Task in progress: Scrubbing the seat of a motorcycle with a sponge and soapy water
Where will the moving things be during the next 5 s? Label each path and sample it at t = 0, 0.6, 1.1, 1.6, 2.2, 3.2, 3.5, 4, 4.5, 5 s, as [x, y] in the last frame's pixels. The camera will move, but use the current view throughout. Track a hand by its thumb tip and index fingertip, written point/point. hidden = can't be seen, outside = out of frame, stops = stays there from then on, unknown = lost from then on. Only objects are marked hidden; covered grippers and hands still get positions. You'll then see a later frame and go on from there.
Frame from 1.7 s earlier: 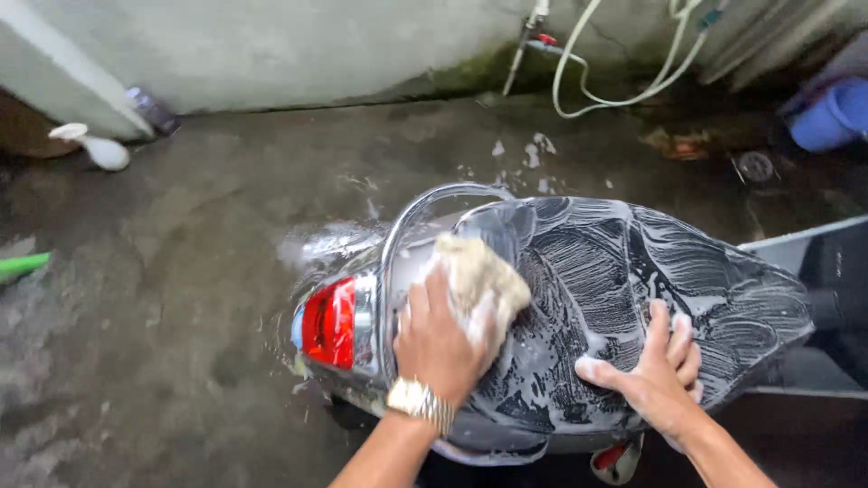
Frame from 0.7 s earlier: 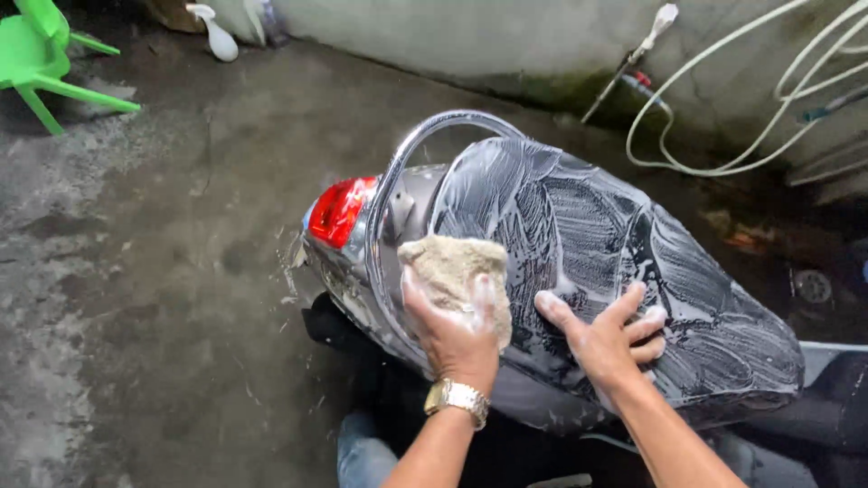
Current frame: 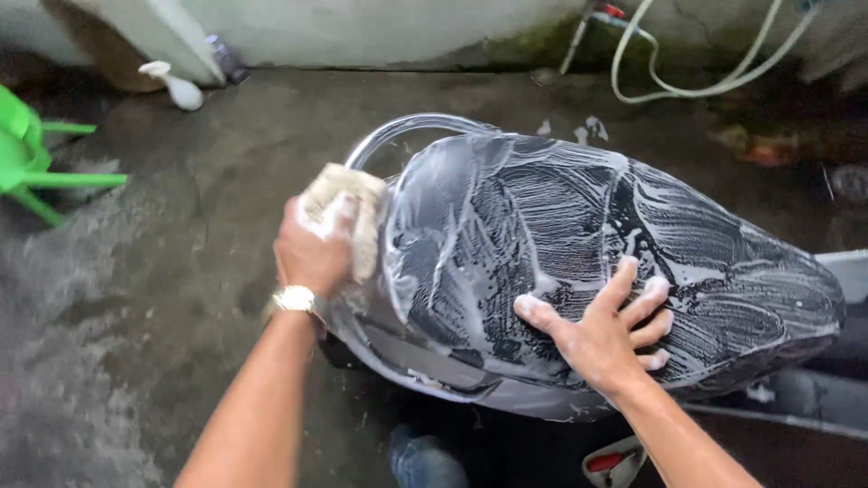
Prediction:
beige soapy sponge: [345, 217] [485, 131] [388, 132] [354, 333] [442, 372] [621, 288] [579, 310] [735, 334] [806, 300] [710, 206]
left hand: [349, 207]/[319, 206] [492, 136]/[474, 130] [390, 126]/[378, 143] [352, 339]/[325, 336] [428, 369]/[443, 368] [612, 294]/[625, 231] [582, 286]/[603, 202] [561, 369]/[583, 246] [604, 386]/[590, 225] [634, 383]/[593, 227]
right hand: [516, 303]/[637, 258] [499, 332]/[620, 276] [512, 318]/[622, 272] [484, 339]/[583, 257] [486, 320]/[592, 254] [579, 343]/[706, 269] [558, 326]/[612, 259] [709, 337]/[742, 324] [825, 299]/[825, 286] [676, 187]/[655, 169]

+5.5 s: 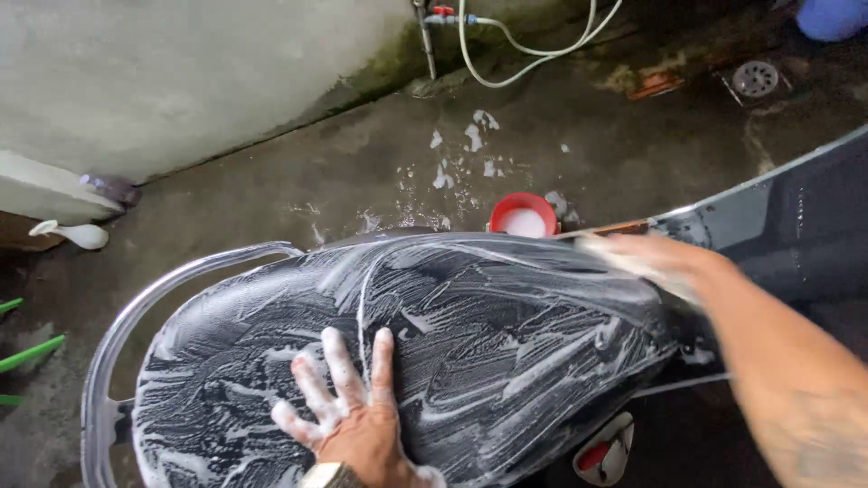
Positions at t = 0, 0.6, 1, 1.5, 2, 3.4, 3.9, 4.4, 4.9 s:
beige soapy sponge: [637, 264] [652, 343] [587, 396] [568, 407] [646, 325] [472, 249] [444, 291] [493, 283] [563, 339]
left hand: outside/[367, 339] [417, 426]/[376, 324] [432, 469]/[370, 332] [442, 484]/[371, 333] outside/[370, 327] outside/[381, 329] outside/[378, 333] stops
right hand: [584, 196]/[571, 207] [661, 351]/[651, 348] [603, 394]/[628, 379] [572, 403]/[611, 384] [639, 326]/[663, 319] [423, 263]/[444, 233] [400, 313]/[415, 261] [445, 319]/[450, 268] [514, 389]/[517, 336]

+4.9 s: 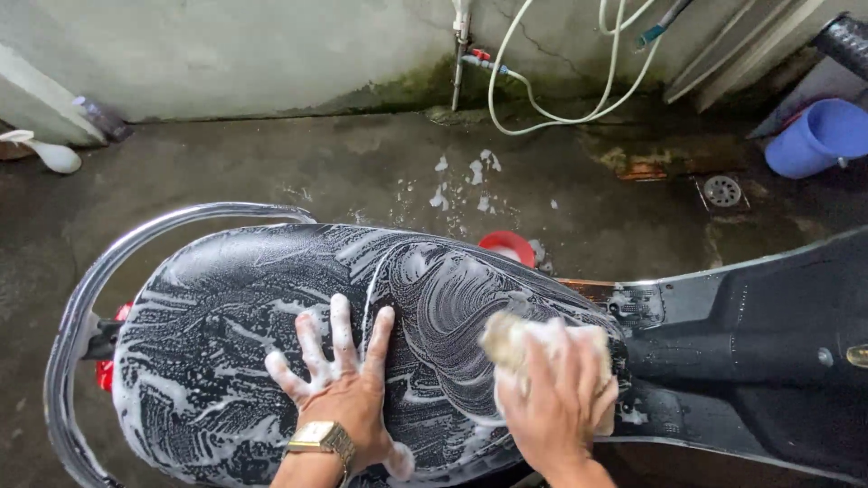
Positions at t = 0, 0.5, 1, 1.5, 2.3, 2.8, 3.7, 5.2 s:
beige soapy sponge: [545, 359] [593, 366] [590, 337] [536, 302] [456, 285] [466, 269] [446, 332] [513, 399]
left hand: [409, 477]/[384, 309] [409, 475]/[385, 306] [409, 477]/[384, 308] [413, 477]/[387, 310] [403, 471]/[388, 308] [412, 470]/[392, 308] [410, 471]/[389, 311] [422, 485]/[337, 340]
right hand: [490, 395]/[505, 347] [578, 386]/[596, 347] [584, 342]/[599, 314] [497, 309]/[510, 283] [422, 281]/[440, 249] [427, 265]/[449, 238] [409, 326]/[439, 287] [478, 407]/[508, 375]

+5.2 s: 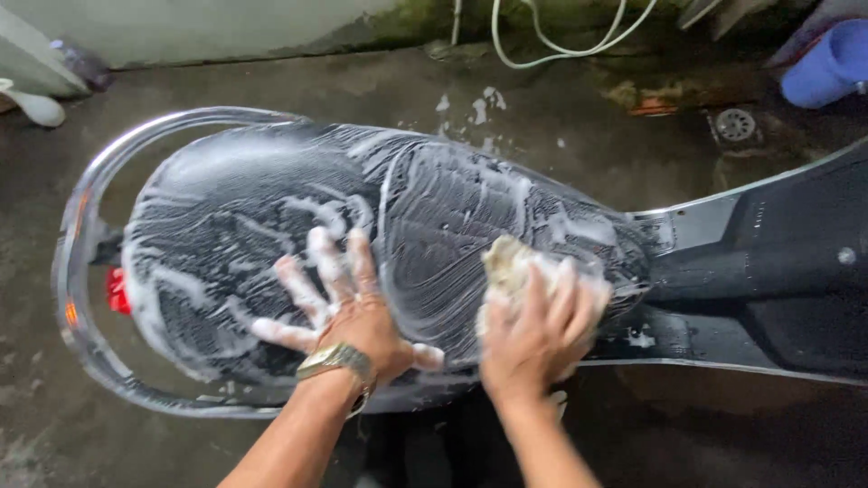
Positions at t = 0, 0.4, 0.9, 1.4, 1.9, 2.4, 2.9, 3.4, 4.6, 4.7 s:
beige soapy sponge: [536, 287] [543, 303] [566, 298] [607, 276] [555, 321] [604, 320] [614, 314] [554, 347] [519, 355] [571, 333]
right hand: [500, 297]/[530, 266] [535, 308]/[576, 290] [560, 299]/[595, 280] [550, 304]/[578, 295] [564, 311]/[608, 301] [617, 313]/[633, 308] [614, 311]/[644, 306] [582, 327]/[615, 318] [541, 343]/[567, 343] [578, 327]/[599, 333]

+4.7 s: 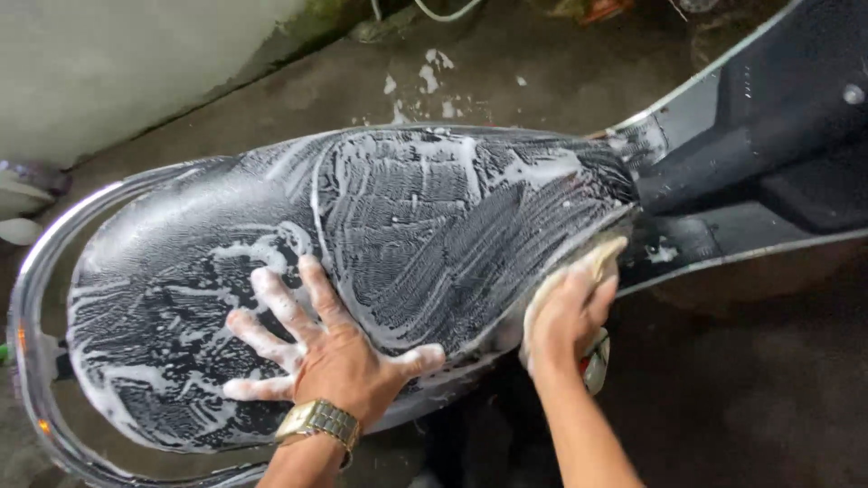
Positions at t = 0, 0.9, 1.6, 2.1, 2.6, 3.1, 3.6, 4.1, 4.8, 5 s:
beige soapy sponge: [572, 287] [566, 273] [580, 213] [534, 215] [517, 234] [531, 192] [528, 209] [593, 179] [568, 167] [538, 178]
left hand: [448, 359]/[297, 259] [445, 382]/[311, 265] [441, 373]/[308, 254] [436, 368]/[301, 253] [425, 369]/[300, 260] [425, 377]/[306, 263] [427, 375]/[301, 259] stops
right hand: [576, 279]/[603, 277] [563, 276]/[607, 246] [575, 206]/[613, 177] [517, 207]/[551, 170] [486, 250]/[523, 165] [505, 191]/[533, 135] [496, 204]/[537, 161] [559, 171]/[580, 139] [538, 159]/[551, 133] [505, 188]/[518, 146]

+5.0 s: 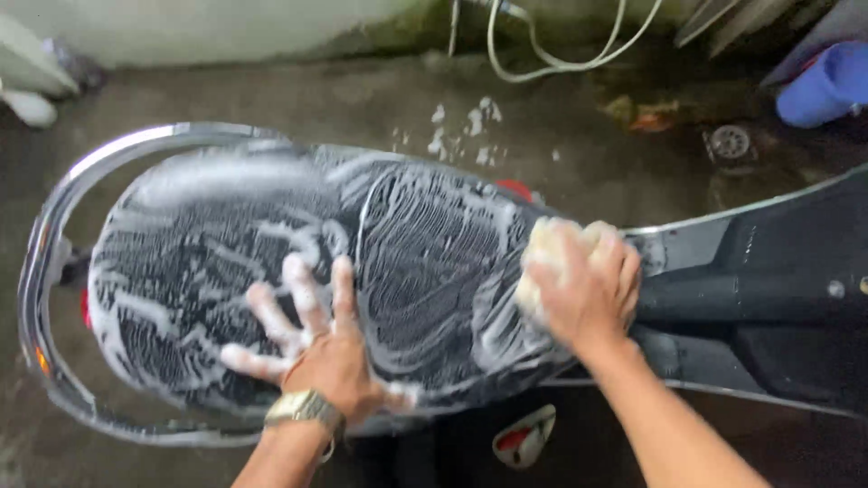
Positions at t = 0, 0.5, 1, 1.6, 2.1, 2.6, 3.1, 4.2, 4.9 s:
beige soapy sponge: [567, 268] [504, 244] [447, 205] [431, 208] [494, 232] [551, 259] [565, 301] [490, 377] [519, 368]
right hand: [536, 266]/[558, 235] [474, 233]/[506, 200] [423, 200]/[438, 161] [400, 203]/[424, 164] [458, 231]/[480, 189] [511, 274]/[530, 228] [552, 273]/[582, 241] [496, 350]/[556, 343] [533, 342]/[588, 351]

